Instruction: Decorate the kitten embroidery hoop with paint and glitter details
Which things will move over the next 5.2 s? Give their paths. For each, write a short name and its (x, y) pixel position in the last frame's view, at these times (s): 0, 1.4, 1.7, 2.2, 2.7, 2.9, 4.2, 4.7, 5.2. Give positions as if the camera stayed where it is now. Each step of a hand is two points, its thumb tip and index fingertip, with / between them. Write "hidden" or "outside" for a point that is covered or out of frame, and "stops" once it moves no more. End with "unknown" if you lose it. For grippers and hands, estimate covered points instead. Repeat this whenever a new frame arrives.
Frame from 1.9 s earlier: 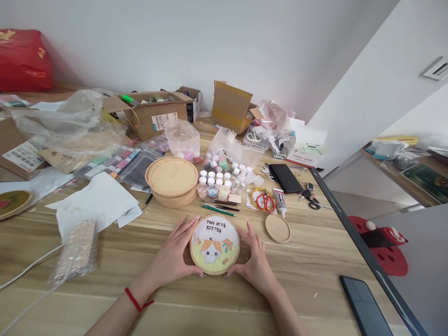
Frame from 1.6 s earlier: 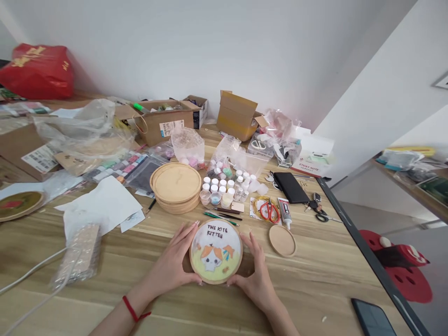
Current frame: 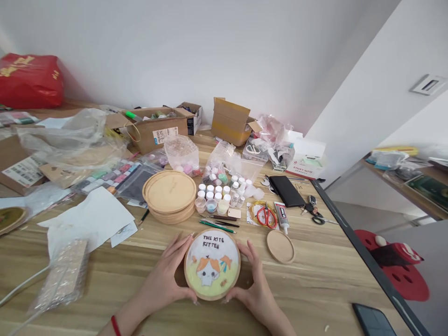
kitten embroidery hoop: (212, 264) (216, 236) (219, 243) (216, 245) (223, 245) stops
left hand: (195, 303)/(192, 238) (189, 223)/(209, 213) (192, 226)/(214, 220) (190, 229)/(207, 222) (199, 233)/(214, 224) (191, 229)/(208, 221) stops
right hand: (225, 295)/(249, 244) (262, 231)/(238, 214) (251, 236)/(225, 226) (248, 237)/(226, 229) (256, 237)/(238, 228) (248, 237)/(235, 228) (248, 238)/(237, 228) (249, 238)/(236, 229) (250, 241)/(242, 229)

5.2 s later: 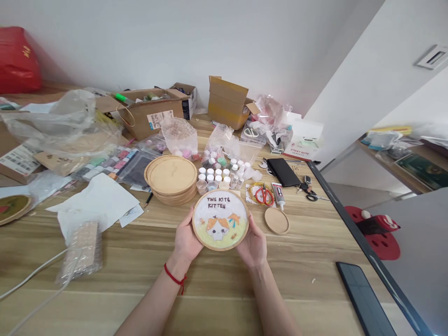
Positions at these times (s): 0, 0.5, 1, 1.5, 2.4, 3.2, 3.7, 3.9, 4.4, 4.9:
kitten embroidery hoop: (221, 219) (219, 220) (215, 232) (215, 235) (213, 238) stops
small dark purple packet: hidden hidden hidden hidden hidden hidden hidden hidden (134, 164) (121, 149)
left hand: (196, 209)/(207, 201) (195, 209)/(198, 201) (195, 206)/(204, 204) (193, 201)/(208, 203) (201, 206)/(210, 205) (165, 184)/(139, 170) (192, 196)/(183, 173) (161, 172)/(159, 163) (144, 172)/(132, 173) (128, 173)/(128, 169)
right hand: (248, 215)/(240, 206) (247, 211)/(236, 205) (238, 216)/(233, 212) (236, 216)/(230, 222) (235, 217)/(231, 223) (234, 218)/(232, 218) stops

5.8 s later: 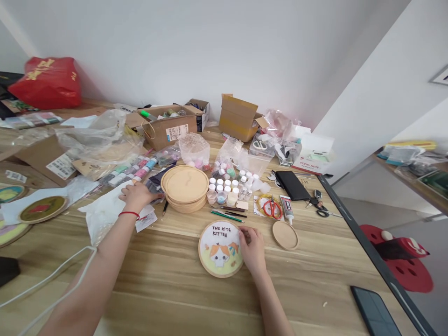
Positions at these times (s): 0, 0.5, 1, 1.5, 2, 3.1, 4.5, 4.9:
clear bag of colored glitter packets: (133, 172) (137, 163) (140, 157) (134, 171) stops
white paper sheet: (107, 210) (107, 210) (107, 210) (113, 208) (118, 207) (122, 207) stops
right hand: (242, 232)/(239, 229) (242, 232)/(239, 228) (242, 231)/(239, 229) (242, 231)/(239, 229) (242, 231)/(240, 229) (243, 230)/(240, 227) (252, 223)/(249, 233) (252, 223)/(248, 233)

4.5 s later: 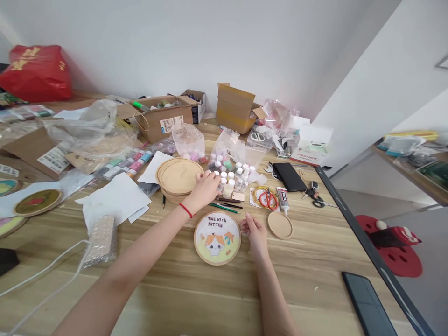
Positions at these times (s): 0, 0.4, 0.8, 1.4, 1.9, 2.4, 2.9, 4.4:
small cup of purple glitter: hidden hidden (217, 191) hidden hidden hidden (221, 226) hidden
left hand: (220, 192)/(220, 185) (218, 185)/(217, 176) (189, 173)/(187, 164) (219, 194)/(217, 189) (220, 194)/(218, 189) (221, 188)/(215, 181) (233, 238)/(224, 223) (206, 265)/(218, 249)
right hand: (247, 214)/(243, 224) (246, 214)/(243, 224) (246, 214)/(242, 224) (246, 214)/(242, 224) (245, 214)/(242, 224) (245, 214)/(242, 224) (233, 224)/(220, 222) (200, 263)/(199, 259)

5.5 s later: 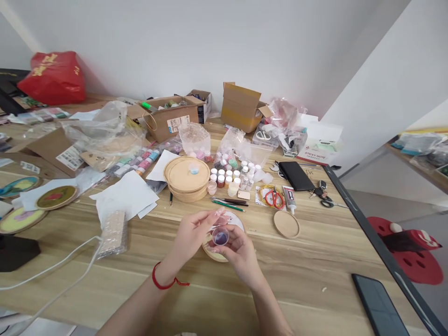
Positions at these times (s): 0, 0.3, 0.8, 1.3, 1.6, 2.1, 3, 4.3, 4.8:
small cup of purple glitter: (221, 236) (220, 240) (215, 235) (207, 236) (199, 228) (188, 231) (209, 202) (201, 204) (201, 204)
left hand: (220, 212)/(225, 215) (219, 202)/(226, 213) (218, 244)/(221, 215) (214, 244)/(214, 223) (205, 236)/(205, 220) (195, 237)/(193, 222) (215, 209)/(213, 196) (207, 209)/(203, 199) (208, 209)/(203, 198)
right hand: (212, 251)/(220, 232) (213, 252)/(217, 232) (209, 250)/(213, 230) (199, 250)/(212, 232) (205, 239)/(213, 217) (241, 205)/(238, 205) (248, 206)/(242, 203) unknown

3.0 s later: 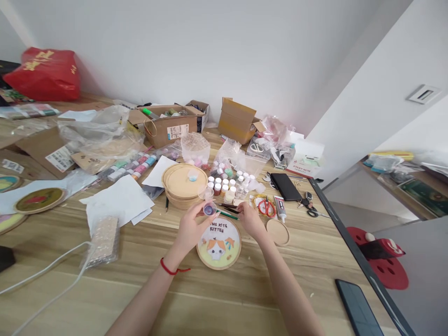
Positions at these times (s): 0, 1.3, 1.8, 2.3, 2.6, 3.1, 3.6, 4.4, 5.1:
small cup of purple glitter: (209, 209) (199, 211) (199, 211) (197, 210) (195, 209) (195, 210) (202, 214) (212, 224) (220, 232)
thin metal spatula: hidden hidden hidden hidden hidden (218, 205) (247, 217) (250, 224) (239, 236)
left hand: (215, 216)/(212, 203) (206, 216)/(201, 206) (206, 216)/(201, 206) unknown

